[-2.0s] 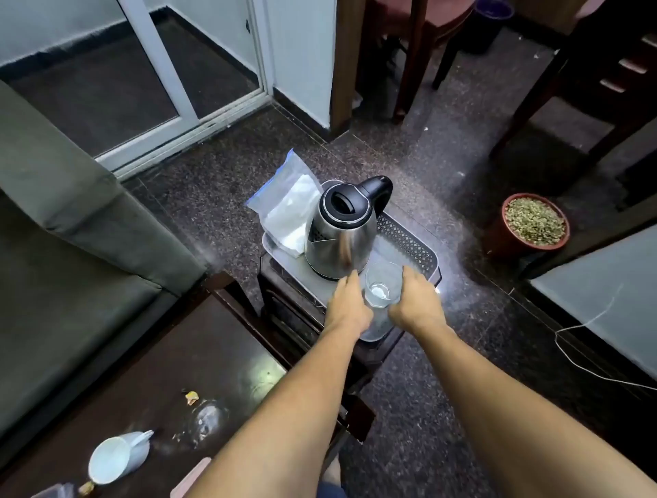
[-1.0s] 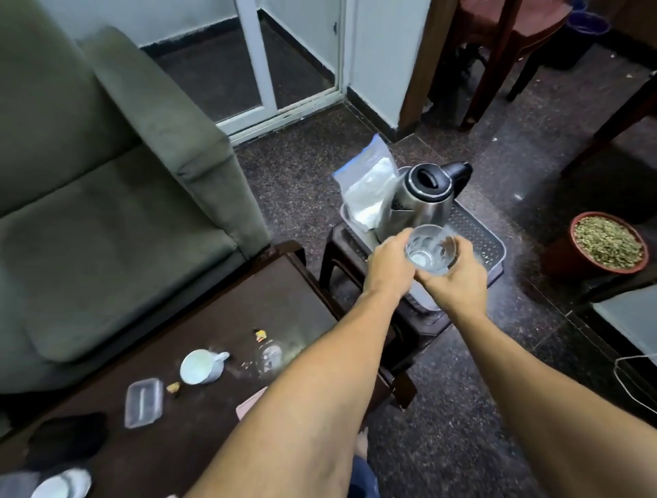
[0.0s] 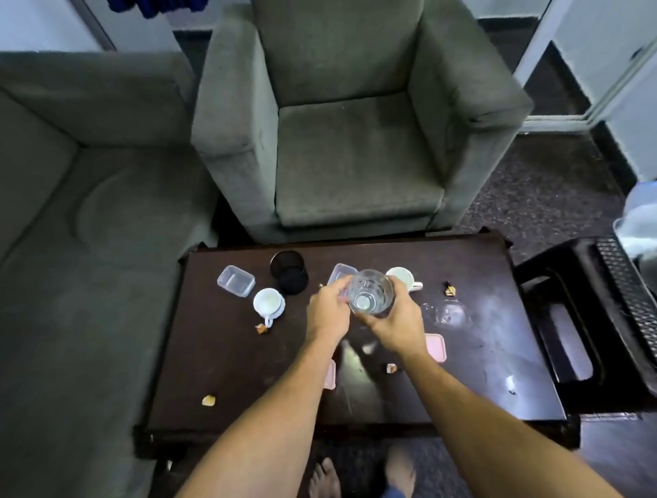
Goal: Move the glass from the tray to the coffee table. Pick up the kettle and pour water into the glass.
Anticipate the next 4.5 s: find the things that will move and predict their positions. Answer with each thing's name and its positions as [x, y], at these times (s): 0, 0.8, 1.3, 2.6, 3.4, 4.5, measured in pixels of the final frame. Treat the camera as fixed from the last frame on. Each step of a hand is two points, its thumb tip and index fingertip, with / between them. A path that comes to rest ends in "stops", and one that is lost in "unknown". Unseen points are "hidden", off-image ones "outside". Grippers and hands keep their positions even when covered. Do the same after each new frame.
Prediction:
clear drinking glass: [369, 294] [361, 321] stops
steel electric kettle: [650, 272] [650, 272] [650, 272] [650, 272] outside [578, 217]
left hand: [338, 307]/[355, 278] [335, 336]/[354, 308] [367, 279]/[375, 261] outside outside [599, 178]/[591, 174]
right hand: [353, 312]/[377, 279] [352, 340]/[365, 308] [397, 303]/[410, 276] outside outside outside

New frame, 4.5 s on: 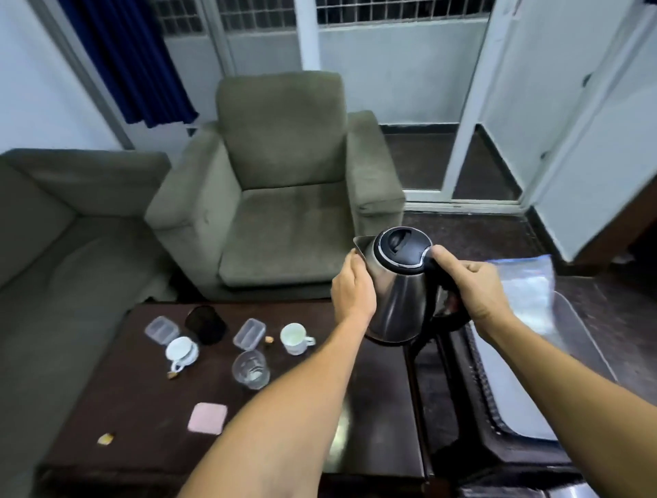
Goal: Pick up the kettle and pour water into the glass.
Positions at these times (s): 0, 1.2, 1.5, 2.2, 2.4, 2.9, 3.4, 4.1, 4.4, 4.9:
steel electric kettle: [399, 284] [296, 376] [298, 383] [300, 387] [303, 386] [304, 389] [303, 390] [309, 391] [307, 390] [303, 389]
left hand: [352, 256]/[364, 253] [252, 385]/[268, 387] [260, 397]/[274, 392] [263, 402]/[277, 403] [265, 402]/[279, 402] [269, 407]/[283, 405] [268, 408]/[282, 405] [273, 409]/[287, 405] [270, 409]/[285, 403] [266, 411]/[275, 404]
right hand: [431, 249]/[450, 285] [265, 341]/[299, 363] [255, 344]/[288, 366] [239, 342]/[274, 362] [239, 342]/[275, 358] [237, 345]/[275, 357] [236, 346]/[276, 356] [242, 348]/[283, 354] [239, 348]/[281, 351] [236, 347]/[277, 350]

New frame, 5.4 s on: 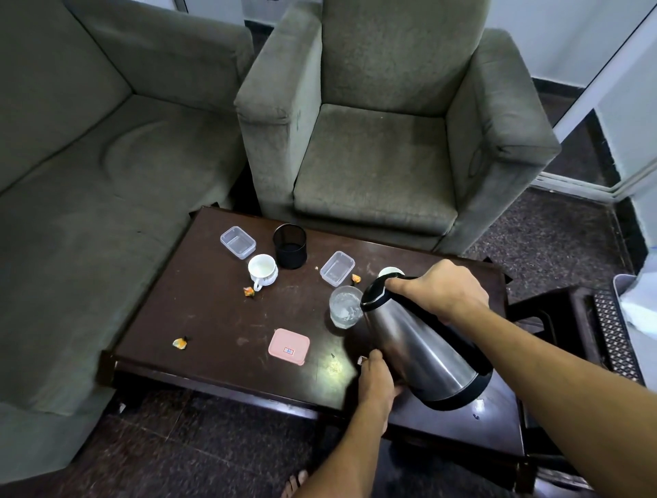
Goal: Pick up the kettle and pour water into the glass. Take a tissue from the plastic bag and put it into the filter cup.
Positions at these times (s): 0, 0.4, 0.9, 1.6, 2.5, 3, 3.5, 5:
steel electric kettle: [424, 342] [423, 341] [425, 343] [538, 305] outside outside outside outside
left hand: [378, 355]/[391, 352] [377, 355]/[391, 353] [376, 348]/[392, 351] [477, 273]/[498, 271] outside outside outside outside/[656, 257]
right hand: [382, 279]/[424, 295] [382, 280]/[426, 292] [406, 281]/[446, 312] [630, 266]/[656, 325] outside outside outside outside

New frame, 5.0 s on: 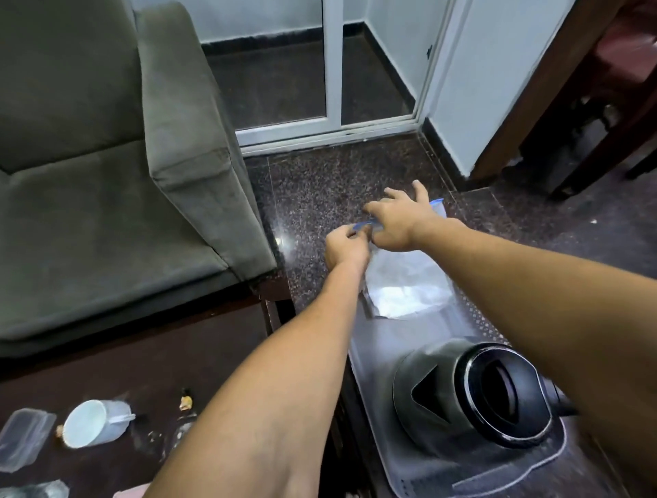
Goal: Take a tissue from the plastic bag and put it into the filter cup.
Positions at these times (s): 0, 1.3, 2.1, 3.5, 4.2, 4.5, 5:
clear zip bag with blue seal: [406, 265] hidden hidden outside outside outside outside

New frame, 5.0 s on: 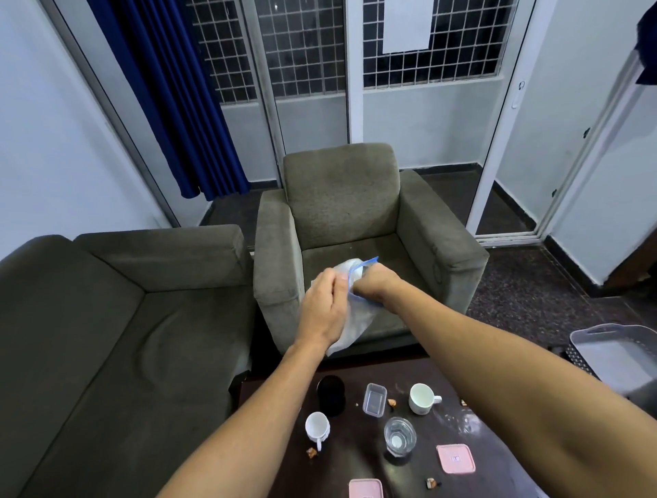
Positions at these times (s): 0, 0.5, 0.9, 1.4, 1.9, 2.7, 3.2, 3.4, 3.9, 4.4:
clear zip bag with blue seal: [352, 308] [336, 302] [317, 328] [316, 435] [329, 487] [330, 468] stops
white tissue: [351, 314] [332, 301] [360, 295] [343, 336] [316, 408] [323, 385] [321, 361] [320, 359] [326, 373] [324, 374]
left hand: [341, 277]/[341, 292] [291, 307]/[303, 316] [265, 337]/[278, 344] [265, 435]/[276, 444] [279, 493]/outside [315, 380]/[314, 375] [312, 361]/[312, 355] [309, 366]/[310, 365] [316, 379]/[320, 370] [317, 381]/[321, 380]
right hand: [350, 289]/[355, 290] [357, 290]/[360, 292] [370, 281]/[375, 282] [342, 326]/[346, 329] [326, 390]/[319, 401] [328, 369]/[325, 369] [337, 361]/[333, 358] [333, 361]/[328, 363] [338, 374]/[329, 376] [335, 381]/[328, 378]

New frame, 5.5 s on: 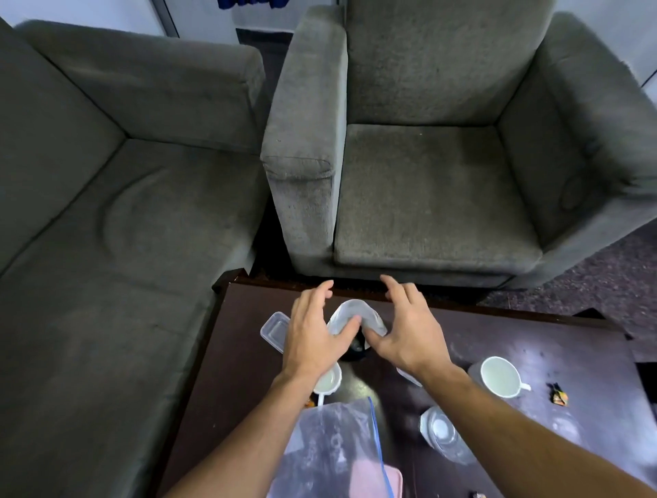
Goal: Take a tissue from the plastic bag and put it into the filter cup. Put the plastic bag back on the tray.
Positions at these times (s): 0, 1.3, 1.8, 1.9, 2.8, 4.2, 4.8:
clear zip bag with blue seal: [331, 452] [361, 488] hidden hidden hidden outside outside
white tissue: [356, 318] [363, 356] [363, 356] [363, 356] [363, 356] hidden hidden
left hand: [357, 317]/[332, 283] [363, 418]/[374, 423] unknown
right hand: [362, 329]/[383, 277] [379, 446]/[377, 451] unknown

